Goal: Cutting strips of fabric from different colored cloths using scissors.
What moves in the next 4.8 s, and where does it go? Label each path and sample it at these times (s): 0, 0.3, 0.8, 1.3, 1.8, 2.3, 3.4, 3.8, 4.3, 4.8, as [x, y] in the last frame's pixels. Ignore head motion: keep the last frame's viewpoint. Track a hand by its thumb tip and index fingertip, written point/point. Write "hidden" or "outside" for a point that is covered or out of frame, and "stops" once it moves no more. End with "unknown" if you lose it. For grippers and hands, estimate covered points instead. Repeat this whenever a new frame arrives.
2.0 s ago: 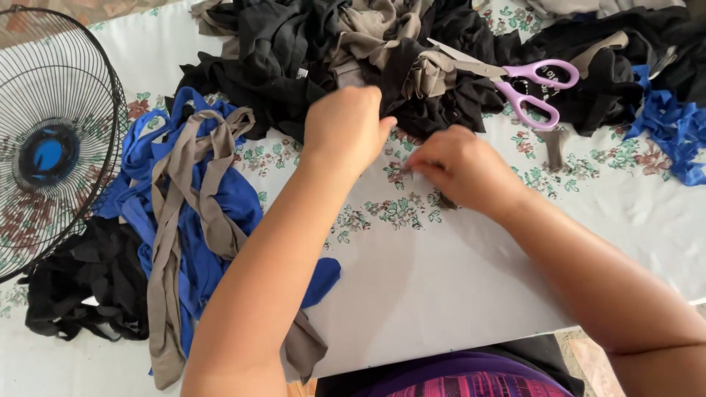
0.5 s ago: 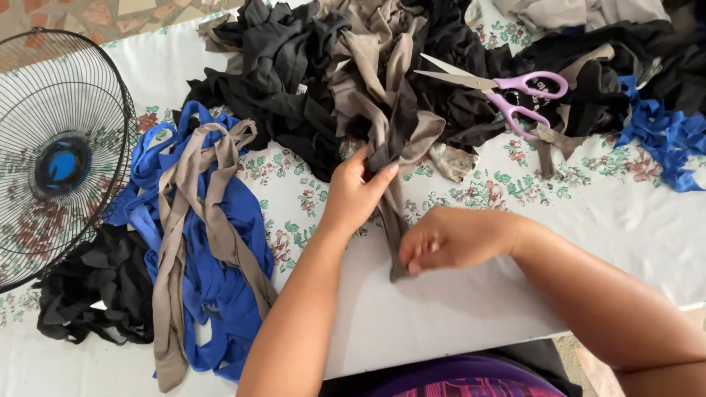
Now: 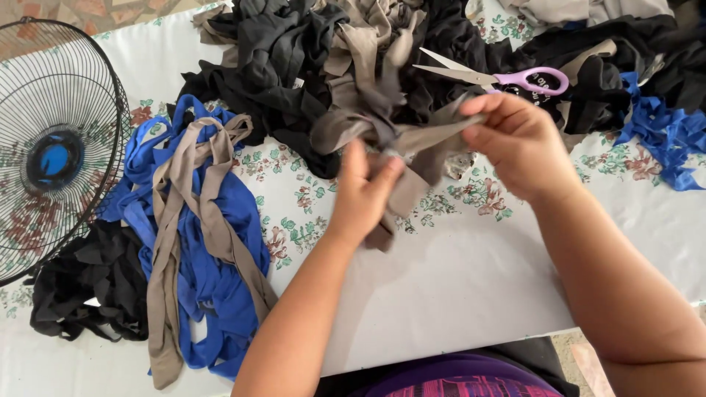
taupe fabric strip: [406, 149] [451, 151] [494, 197] [459, 225] [456, 209] [424, 196] [430, 234] stops
charcoal fabric strip: [381, 101] [316, 80] stops
left hand: [397, 161]/[383, 135] [340, 156]/[305, 109] [452, 237]/[465, 189] [440, 204]/[436, 189] [435, 196]/[442, 187] [396, 187]/[402, 155] [390, 172]/[403, 170] [414, 169]/[436, 162] [403, 170]/[402, 161] [423, 181]/[418, 169]
right hand: [472, 134]/[465, 113] [563, 106]/[558, 81] [555, 152]/[561, 114] [489, 176]/[470, 163] [464, 157]/[451, 136] [441, 170]/[427, 170] [455, 169]/[449, 167] [446, 154]/[443, 160] [443, 156]/[454, 173] [442, 159]/[444, 147]

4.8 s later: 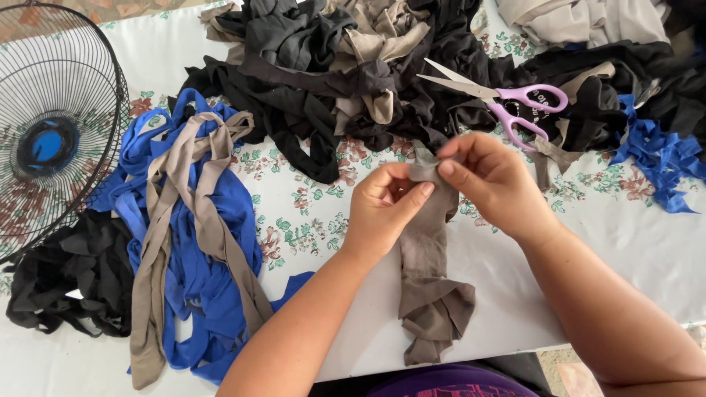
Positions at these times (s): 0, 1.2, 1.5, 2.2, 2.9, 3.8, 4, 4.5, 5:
scissors with lilac handles: [494, 96] [469, 110] [460, 121] [403, 159] [489, 109] [483, 94] [464, 121] [472, 105] [497, 102]
taupe fabric strip: [428, 245] [410, 245] [406, 245] [360, 204] [404, 235] [407, 234] [407, 233] [408, 234] [403, 219]
left hand: [427, 189]/[422, 177] [424, 179]/[411, 161] [411, 174]/[412, 169] [334, 134]/[330, 122] [436, 197]/[412, 188] [402, 168]/[396, 171] [407, 165]/[398, 167] [415, 186]/[412, 181] [401, 172]/[396, 171]
right hand: [447, 168]/[449, 157] [441, 168]/[451, 146] [440, 176]/[450, 163] [412, 205]/[422, 191] [443, 173]/[455, 152] [438, 183]/[442, 152] [425, 196]/[442, 152] [443, 169]/[434, 155] [444, 172]/[454, 150]

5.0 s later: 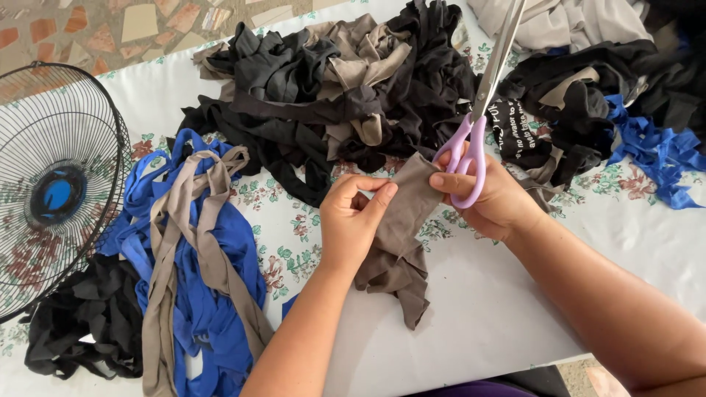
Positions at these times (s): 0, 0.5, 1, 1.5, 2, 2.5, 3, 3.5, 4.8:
scissors with lilac handles: [478, 114] [474, 117] [452, 131] [488, 113] [388, 199] [384, 196] [393, 198] [402, 193] [431, 192]
taupe fabric strip: [399, 232] [408, 238] [382, 237] [401, 244] [351, 227] [354, 218] [351, 219] [357, 220] [359, 234]
left hand: [393, 187]/[388, 186] [414, 201]/[410, 170] [372, 175]/[370, 168] [422, 221]/[421, 191] [301, 151]/[316, 141] [304, 153]/[321, 141] [303, 150]/[317, 143] [333, 153]/[344, 148] [345, 167]/[356, 167]
right hand: [436, 183]/[444, 160] [434, 192]/[440, 167] [424, 196]/[428, 170] [439, 186]/[447, 161] [400, 244]/[406, 240] [394, 240]/[402, 241] [404, 237]/[417, 244] [414, 228]/[424, 234] [442, 225]/[470, 222]

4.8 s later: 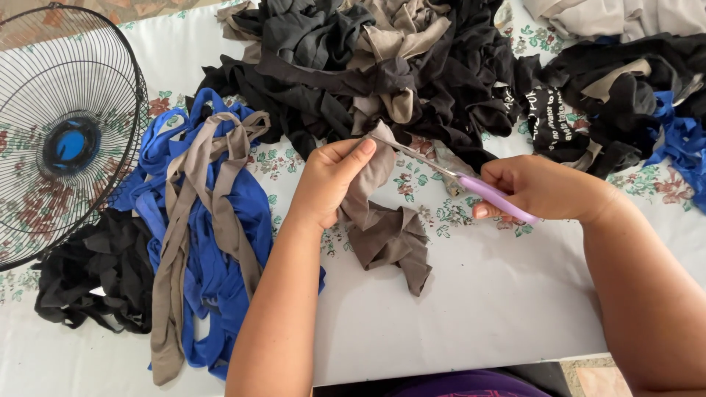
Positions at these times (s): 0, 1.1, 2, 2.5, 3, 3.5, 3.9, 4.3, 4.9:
scissors with lilac handles: [457, 178] [465, 187] [484, 116] [503, 108] [512, 106] [500, 118] [494, 118] [415, 188] [634, 52]
taupe fabric strip: [377, 215] [390, 227] [404, 222] [419, 227] [422, 227] [424, 234] [423, 235] [372, 210] [431, 115]
left hand: [368, 144]/[379, 145] [405, 190]/[406, 192] [419, 166]/[421, 142] [429, 173]/[429, 162] [437, 182]/[434, 161] [443, 188]/[439, 168] [442, 186]/[438, 168] [295, 133]/[312, 116] [311, 138]/[269, 138]
right hand: [466, 213]/[495, 211] [483, 221]/[504, 212] [463, 174]/[468, 159] [461, 177]/[464, 152] [465, 171]/[475, 145] [457, 175]/[476, 151] [457, 176]/[473, 151] [423, 263]/[420, 230] [564, 118]/[555, 99]

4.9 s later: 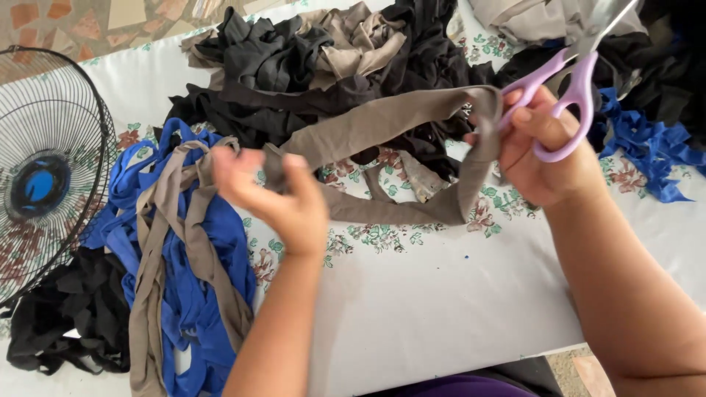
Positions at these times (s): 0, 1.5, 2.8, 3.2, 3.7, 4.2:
scissors with lilac handles: [578, 51] [435, 132] [564, 65] [494, 107] [472, 105] [480, 106]
taupe fabric strip: [397, 121] [335, 166] [427, 165] [390, 176] [393, 184] [389, 179]
left hand: [284, 152]/[241, 155] [370, 173]/[360, 151] [381, 165]/[382, 162] [423, 190]/[401, 166] [406, 182]/[402, 164] [426, 196]/[417, 198]
right hand: [522, 116]/[513, 99] [430, 219]/[410, 189] [489, 136]/[498, 120] [447, 195]/[450, 160] [448, 191]/[443, 166] [444, 182]/[450, 158]

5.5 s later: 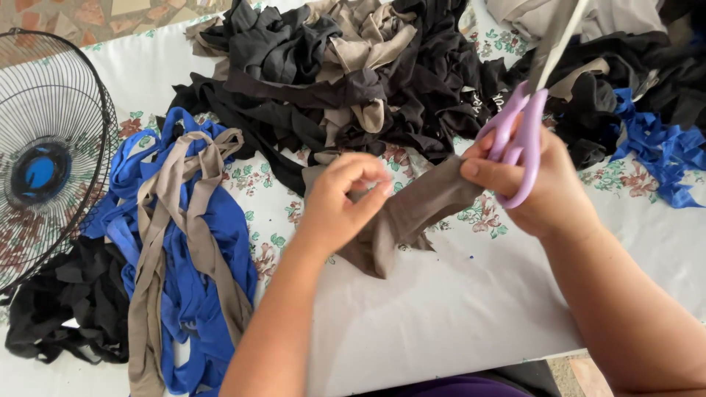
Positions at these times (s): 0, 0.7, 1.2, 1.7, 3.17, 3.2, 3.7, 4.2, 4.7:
scissors with lilac handles: [535, 86] [406, 163] [498, 111] [389, 180] [406, 185] [409, 182] [430, 181] [450, 185] [457, 185]
taupe fabric strip: [408, 212] [353, 188] [394, 204] [334, 180] [345, 186] [345, 186] [353, 194] [361, 206] [363, 208]
left hand: [389, 184]/[383, 178] [338, 150]/[346, 143] [426, 212]/[425, 201] [304, 131]/[314, 126] [330, 137]/[338, 137] [328, 137]/[336, 137] [334, 139]/[347, 148] [370, 166]/[372, 165] [377, 171]/[378, 167]
right hand: [471, 172]/[482, 142] [415, 210]/[413, 200] [444, 177]/[458, 154] [407, 230]/[404, 224] [416, 222]/[428, 226] [418, 222]/[430, 225] [446, 219]/[455, 218] [460, 212]/[482, 214] [471, 214]/[487, 213]

